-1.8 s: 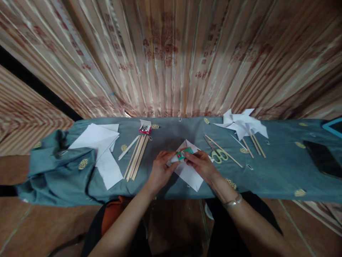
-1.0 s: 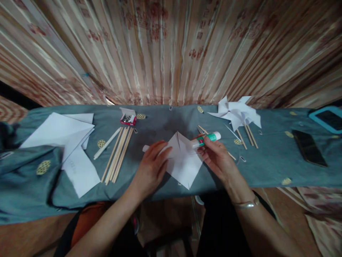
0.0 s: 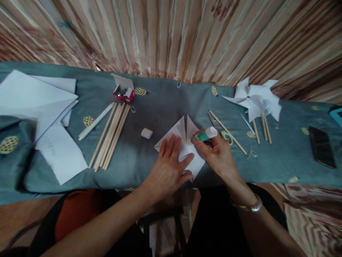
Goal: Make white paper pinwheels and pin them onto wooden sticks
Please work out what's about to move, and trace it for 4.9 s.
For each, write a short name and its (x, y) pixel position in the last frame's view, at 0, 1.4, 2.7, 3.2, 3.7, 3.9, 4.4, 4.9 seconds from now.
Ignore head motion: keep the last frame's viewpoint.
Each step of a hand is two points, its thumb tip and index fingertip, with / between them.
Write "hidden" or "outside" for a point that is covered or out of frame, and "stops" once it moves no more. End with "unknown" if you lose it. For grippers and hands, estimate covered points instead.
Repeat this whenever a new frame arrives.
green and white glue stick: (204, 136) (197, 143) (203, 145) (203, 142) (202, 138) (201, 138) (198, 137) (197, 137)
right hand: (193, 139)/(195, 137) (189, 149)/(187, 143) (195, 152)/(193, 144) (193, 148)/(194, 143) (191, 144)/(192, 140) (190, 143)/(192, 139) (188, 144)/(190, 138) (187, 144)/(188, 139)

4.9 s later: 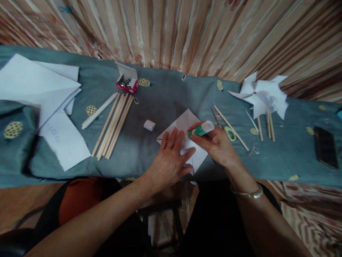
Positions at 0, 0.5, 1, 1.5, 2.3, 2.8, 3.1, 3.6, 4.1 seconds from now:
green and white glue stick: (200, 130) (220, 119) (203, 123) (185, 128) (184, 131) (163, 122) (155, 119) stops
white glue stick cap: (149, 125) (149, 125) (150, 126) (161, 128) (163, 132) (147, 127) (141, 124) stops
left hand: (190, 168)/(195, 149) (194, 171)/(199, 146) (145, 129)/(154, 121) (163, 135)/(164, 125) (164, 137)/(168, 127) (156, 130)/(156, 122) (156, 136)/(153, 115) (185, 165)/(188, 160) (187, 157)/(190, 149)
right hand: (189, 136)/(190, 132) (222, 117)/(213, 116) (208, 120)/(204, 120) (194, 129)/(189, 123) (190, 135)/(188, 126) (190, 135)/(189, 122) (210, 140)/(206, 135) (203, 161)/(191, 155) (195, 153)/(192, 154)

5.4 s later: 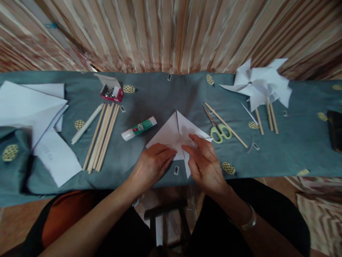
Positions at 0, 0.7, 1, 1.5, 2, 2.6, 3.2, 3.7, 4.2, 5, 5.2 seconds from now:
white slit paper square for a pinwheel: (180, 143) (180, 143) (179, 143) (178, 148) (177, 150) (178, 153) stops
left hand: (174, 155)/(177, 154) (176, 157)/(177, 154) (177, 159)/(177, 155) (167, 158)/(171, 156) (184, 181)/(185, 169) (174, 181)/(177, 177) (170, 171)/(177, 161) (172, 173)/(179, 164) (172, 173)/(179, 166) stops
right hand: (193, 156)/(181, 148) (189, 156)/(176, 145) (190, 154)/(177, 144) (205, 150)/(196, 136) (209, 159)/(196, 150) (202, 174)/(192, 165) (187, 161)/(182, 159) (184, 157)/(181, 157) (182, 158)/(180, 158) stops

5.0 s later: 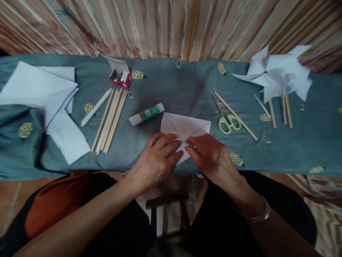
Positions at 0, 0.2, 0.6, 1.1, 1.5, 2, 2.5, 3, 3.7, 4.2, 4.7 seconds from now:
left hand: (179, 159)/(183, 154) (179, 158)/(183, 154) (179, 159)/(183, 154) (178, 158)/(185, 153) (178, 162)/(184, 157) (162, 147)/(172, 144) (168, 151)/(171, 147) (173, 151)/(177, 146) (174, 153)/(177, 143) (173, 155)/(179, 151) (172, 155)/(178, 151)
right hand: (187, 147)/(185, 146) (187, 146)/(185, 145) (189, 147)/(181, 144) (185, 148)/(175, 144) (194, 147)/(180, 142) (211, 138)/(205, 126) (202, 150)/(194, 143) (195, 153)/(191, 147) (190, 158)/(182, 147) (188, 157)/(181, 147) (190, 155)/(181, 147)

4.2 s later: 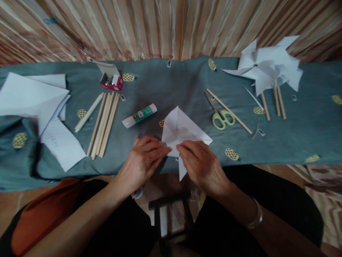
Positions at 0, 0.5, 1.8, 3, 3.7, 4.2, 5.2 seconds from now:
left hand: (168, 155)/(174, 150) (167, 155)/(173, 151) (175, 155)/(181, 151) (175, 154)/(180, 151) stops
right hand: (183, 155)/(176, 147) (185, 154)/(176, 146) (187, 145)/(174, 145) (217, 145)/(212, 145) (210, 146)/(199, 143) (210, 144)/(201, 144) (186, 142)/(180, 140)

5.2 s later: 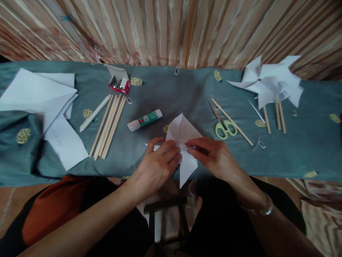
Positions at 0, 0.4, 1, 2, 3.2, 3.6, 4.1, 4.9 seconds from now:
right hand: (189, 149)/(184, 146) (190, 149)/(183, 145) (188, 149)/(183, 145) (187, 149)/(183, 146) (193, 127)/(190, 125) (194, 140)/(184, 140) stops

